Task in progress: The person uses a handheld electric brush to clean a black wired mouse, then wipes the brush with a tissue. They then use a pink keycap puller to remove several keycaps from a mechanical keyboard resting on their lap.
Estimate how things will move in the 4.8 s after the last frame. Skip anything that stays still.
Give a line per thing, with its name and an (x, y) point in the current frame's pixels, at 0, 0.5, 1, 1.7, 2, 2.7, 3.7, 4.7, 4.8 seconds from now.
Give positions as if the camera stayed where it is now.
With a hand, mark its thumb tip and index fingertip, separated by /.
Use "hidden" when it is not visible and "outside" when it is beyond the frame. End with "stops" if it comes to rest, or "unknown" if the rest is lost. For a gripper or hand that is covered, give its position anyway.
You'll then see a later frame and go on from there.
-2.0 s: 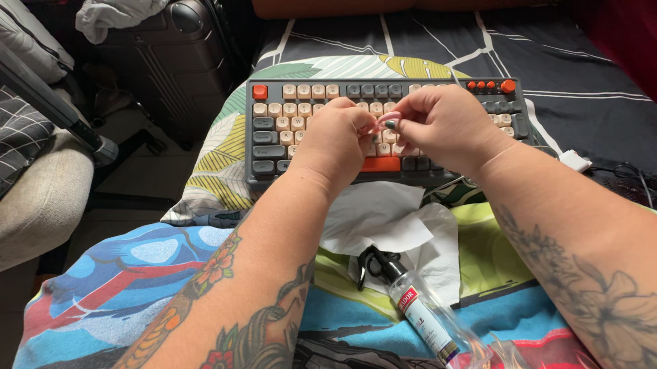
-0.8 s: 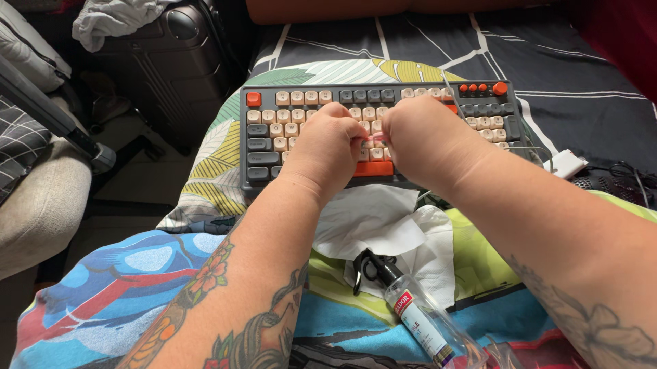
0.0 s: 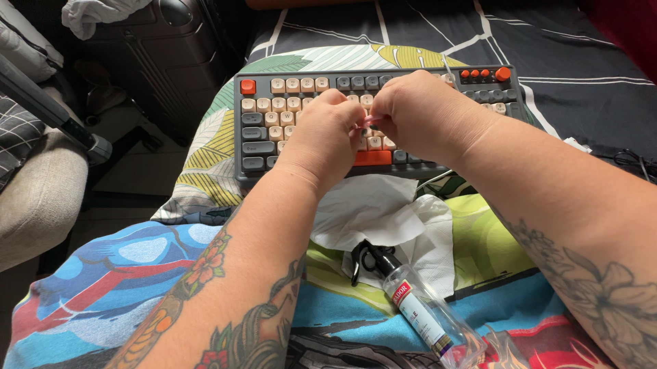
pink keycap puller: (371, 120) (374, 120) (378, 125) (375, 123) (371, 120) (398, 113) (383, 121) (384, 114) (375, 122)
left hand: (355, 133)/(363, 127) (358, 136)/(366, 131) (358, 137)/(364, 133) (359, 135)/(369, 126) (361, 135)/(367, 127) (384, 177)/(366, 126) (385, 186)/(363, 121) (386, 178)/(364, 117) (381, 159)/(365, 125)
right hand: (374, 126)/(372, 124) (379, 129)/(379, 124) (379, 132)/(384, 126) (390, 124)/(391, 118) (402, 124)/(387, 124) (393, 119)/(399, 127) (393, 121)/(389, 121) (385, 122)/(384, 123) (377, 132)/(374, 128)

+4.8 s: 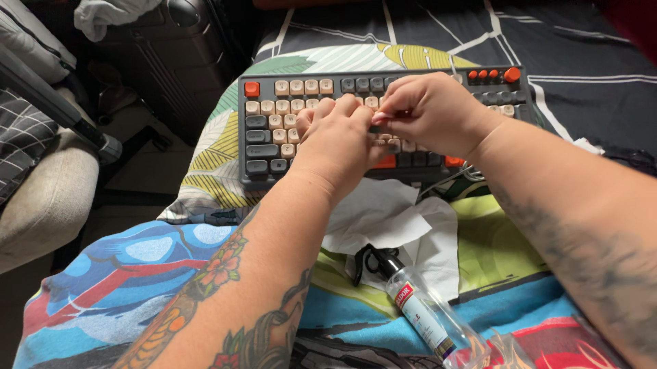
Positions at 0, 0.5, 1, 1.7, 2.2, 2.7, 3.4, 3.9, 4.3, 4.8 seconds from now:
pink keycap puller: (381, 117) (404, 93) (406, 74) (401, 95) (392, 97) (482, 42) (457, 57) (422, 79) (432, 79) (455, 74)
cream keycap: (374, 120) hidden hidden hidden (357, 69) stops
grey mechanical keyboard with cream and orange keys: (385, 127) (385, 127) (384, 129) (383, 161) stops
left hand: (387, 154)/(371, 120) (374, 134)/(367, 133) (320, 106)/(308, 103) (362, 74)/(350, 69) (339, 117)/(339, 103) (362, 180)/(365, 179) (368, 176)/(365, 172) (370, 178)/(372, 166) (371, 183)/(377, 168) (371, 192)/(363, 117)
right hand: (383, 127)/(380, 122) (404, 103)/(409, 99) (402, 89)/(399, 83) (392, 110)/(389, 103) (395, 111)/(395, 102) (491, 63)/(485, 49) (459, 80)/(455, 51) (422, 84)/(420, 75) (445, 72)/(436, 64) (385, 179)/(380, 173)

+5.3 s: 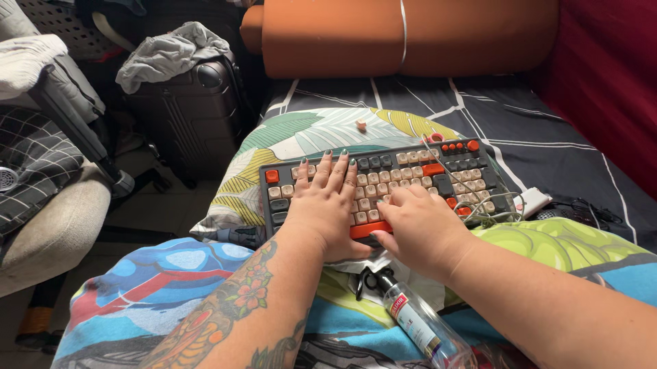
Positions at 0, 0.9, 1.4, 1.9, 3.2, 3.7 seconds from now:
cream keycap: hidden hidden (374, 199) (387, 163) hidden (356, 124)
left hand: (368, 256)/(350, 166) (380, 229)/(359, 167) (376, 223)/(375, 178) (391, 184)/(396, 165) (361, 118)/(348, 120) (362, 195)/(364, 165)
right hand: (380, 238)/(381, 210) (389, 218)/(386, 207) (378, 207)/(383, 201) (388, 158)/(383, 167) (382, 161)/(379, 159) (388, 192)/(382, 186)

